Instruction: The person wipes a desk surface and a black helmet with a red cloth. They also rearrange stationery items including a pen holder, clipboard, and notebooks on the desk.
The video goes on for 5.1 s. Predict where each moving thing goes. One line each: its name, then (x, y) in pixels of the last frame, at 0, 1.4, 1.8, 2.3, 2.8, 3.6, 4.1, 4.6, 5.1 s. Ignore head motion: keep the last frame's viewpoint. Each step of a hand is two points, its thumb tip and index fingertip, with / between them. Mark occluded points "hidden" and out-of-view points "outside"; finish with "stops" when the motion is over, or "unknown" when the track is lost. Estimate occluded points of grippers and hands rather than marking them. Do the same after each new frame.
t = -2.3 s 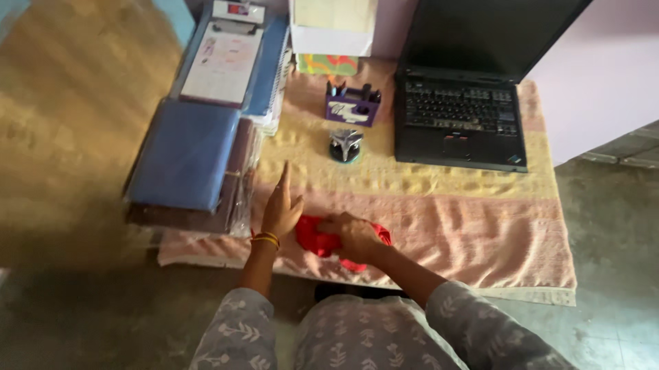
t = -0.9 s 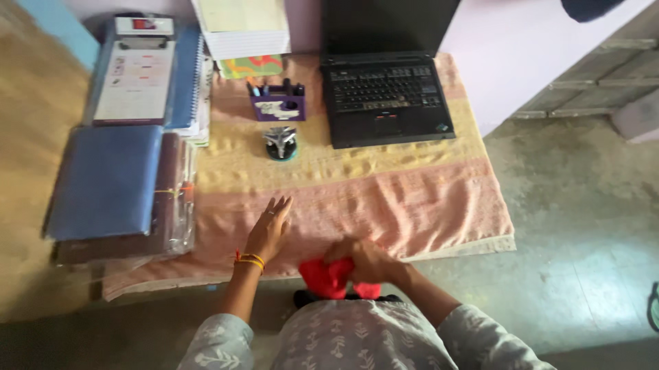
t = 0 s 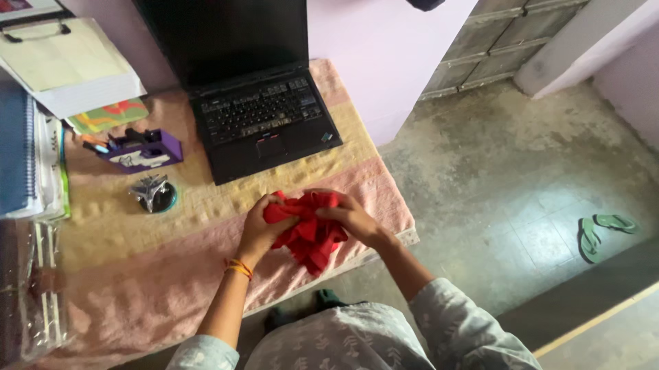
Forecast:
red cloth: (307, 226) (300, 203) (304, 202) (305, 200) (329, 193) (259, 221) (284, 261) (291, 245) (312, 244)
pink and yellow striped tablecloth: (216, 218) (230, 229) (223, 224) stops
left hand: (298, 217)/(287, 207) (288, 197)/(274, 190) (283, 193)/(274, 186) (288, 194)/(279, 188) (320, 191)/(308, 177) (236, 200)/(253, 196) (255, 241)/(241, 224) (273, 282)/(236, 240) (271, 284)/(235, 241)
right hand: (322, 215)/(312, 195) (417, 230)/(425, 221) (426, 235)/(424, 240) (412, 223)/(413, 222) (363, 187)/(345, 183) (251, 240)/(253, 189) (281, 273)/(270, 271) (286, 255)/(270, 246) (311, 260)/(298, 239)

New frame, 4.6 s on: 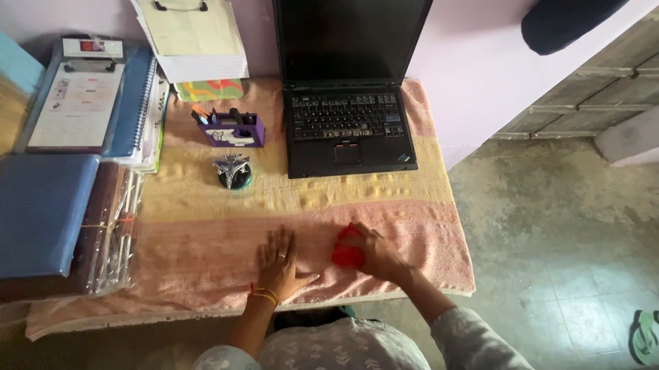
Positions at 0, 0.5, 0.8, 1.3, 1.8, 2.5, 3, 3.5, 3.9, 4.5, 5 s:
red cloth: (350, 250) (371, 255) (379, 284) (394, 268) (411, 227) (397, 181) (395, 149) (358, 159) (383, 144) (306, 144) (284, 168)
left hand: (319, 280)/(293, 229) (317, 281)/(292, 229) (319, 284)/(290, 229) (332, 254)/(319, 210) (334, 222)/(324, 180) (322, 190)/(315, 157) (336, 188)/(312, 159) (338, 191)/(312, 162) (343, 200)/(313, 161) (301, 183)/(283, 159) (281, 190)/(268, 170)
right hand: (342, 258)/(330, 245) (365, 270)/(358, 246) (388, 302)/(365, 276) (394, 285)/(384, 257) (411, 240)/(406, 211) (394, 192)/(402, 164) (383, 165)/(389, 143) (348, 168)/(355, 155) (372, 149)/(382, 134) (312, 160)/(300, 134) (286, 179)/(271, 159)

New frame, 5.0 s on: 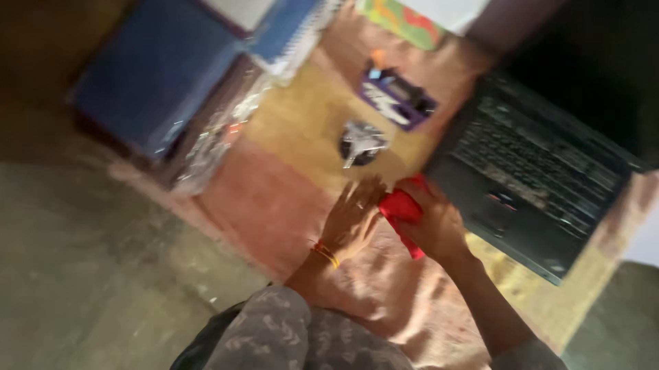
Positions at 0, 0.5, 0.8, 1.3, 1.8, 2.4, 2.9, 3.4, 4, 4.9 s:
red cloth: (404, 209) (332, 247) (292, 266) (221, 287) (151, 274) (135, 265) (196, 263) (222, 274) (240, 286) (384, 367)
pink and yellow striped tablecloth: (366, 197) (366, 197) (366, 193) (358, 195) (355, 195) (380, 196) (371, 209) stops
left hand: (378, 213)/(383, 183) (278, 228)/(270, 198) (193, 226)/(187, 207) (167, 231)/(173, 218) (118, 208)/(125, 190) (125, 189)/(134, 184) (144, 212)/(149, 196) (194, 242)/(206, 226) (211, 253)/(227, 229) (331, 314)/(358, 295)
right hand: (395, 220)/(398, 186) (334, 260)/(323, 231) (292, 274)/(280, 249) (227, 301)/(211, 270) (160, 290)/(139, 255) (146, 285)/(129, 249) (200, 285)/(192, 244) (215, 299)/(222, 253) (233, 304)/(236, 266) outside/(385, 340)

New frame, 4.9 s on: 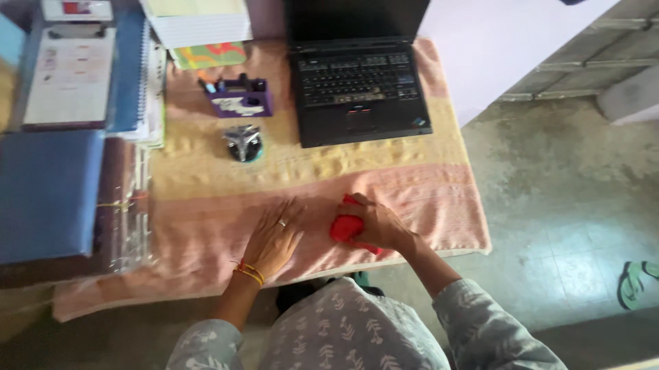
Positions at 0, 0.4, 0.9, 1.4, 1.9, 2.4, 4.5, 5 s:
red cloth: (349, 226) (425, 240) (449, 226) (393, 171) (420, 153) (409, 172) hidden hidden
left hand: (299, 234)/(303, 207) (357, 230)/(359, 205) (375, 218)/(380, 192) (356, 186)/(354, 161) (370, 208)/(354, 188) (369, 300)/(342, 294) unknown
right hand: (346, 246)/(337, 212) (428, 256)/(412, 215) (454, 239)/(431, 210) (393, 192)/(380, 155) (375, 198)/(362, 165) (373, 263)/(348, 239) (302, 327)/(302, 310) (295, 299)/(293, 281)

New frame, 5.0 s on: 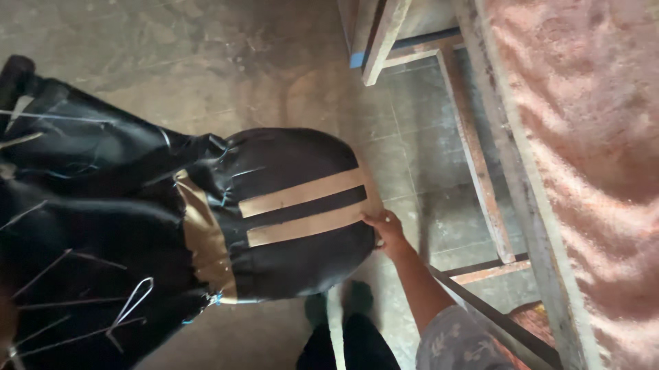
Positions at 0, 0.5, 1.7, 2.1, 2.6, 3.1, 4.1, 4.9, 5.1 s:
red cloth: hidden hidden outside outside outside (63, 190) outside (311, 296) (304, 244)
black chair with tan stripes: (216, 224) (248, 220) (249, 321) outside (206, 352) (133, 368) outside (190, 291) (192, 269)
left hand: (32, 248)/(2, 220) (60, 234)/(43, 200) (131, 268)/(91, 221) (112, 306)/(66, 266) (123, 265)/(111, 238) (153, 269)/(135, 246) (140, 297)/(53, 250) (59, 305)/outside (59, 252)/outside
right hand: (364, 217)/(380, 211) (388, 213)/(397, 210) outside (647, 353)/outside (89, 249)/(19, 188) (117, 203)/(86, 159) outside (310, 306)/(317, 264) (302, 252)/(303, 222)

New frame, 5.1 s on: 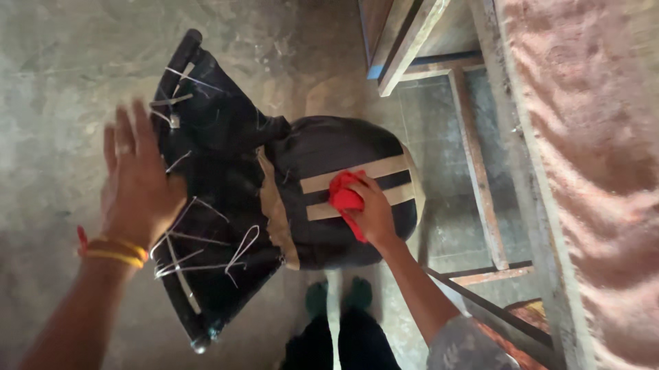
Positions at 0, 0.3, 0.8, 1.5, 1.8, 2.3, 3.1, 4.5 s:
red cloth: (349, 199) (347, 181) (389, 194) (373, 163) (327, 140) (353, 207) (385, 208) (364, 142)
black chair with tan stripes: (280, 195) (286, 184) (282, 180) (279, 174) (277, 172) (274, 170) (279, 166) (280, 167)
left hand: (180, 176)/(140, 99) (188, 154)/(197, 100) (191, 146)/(199, 99) (200, 139)/(206, 108) (200, 138)/(208, 107) (192, 134)/(197, 108) (175, 144)/(184, 114) (189, 143)/(184, 100)
right hand: (344, 209)/(348, 184) (328, 209)/(323, 186) (360, 206)/(364, 182) (340, 180)/(367, 151) (303, 166)/(314, 128) (343, 245)/(334, 210) (363, 240)/(370, 208) (337, 167)/(347, 136)

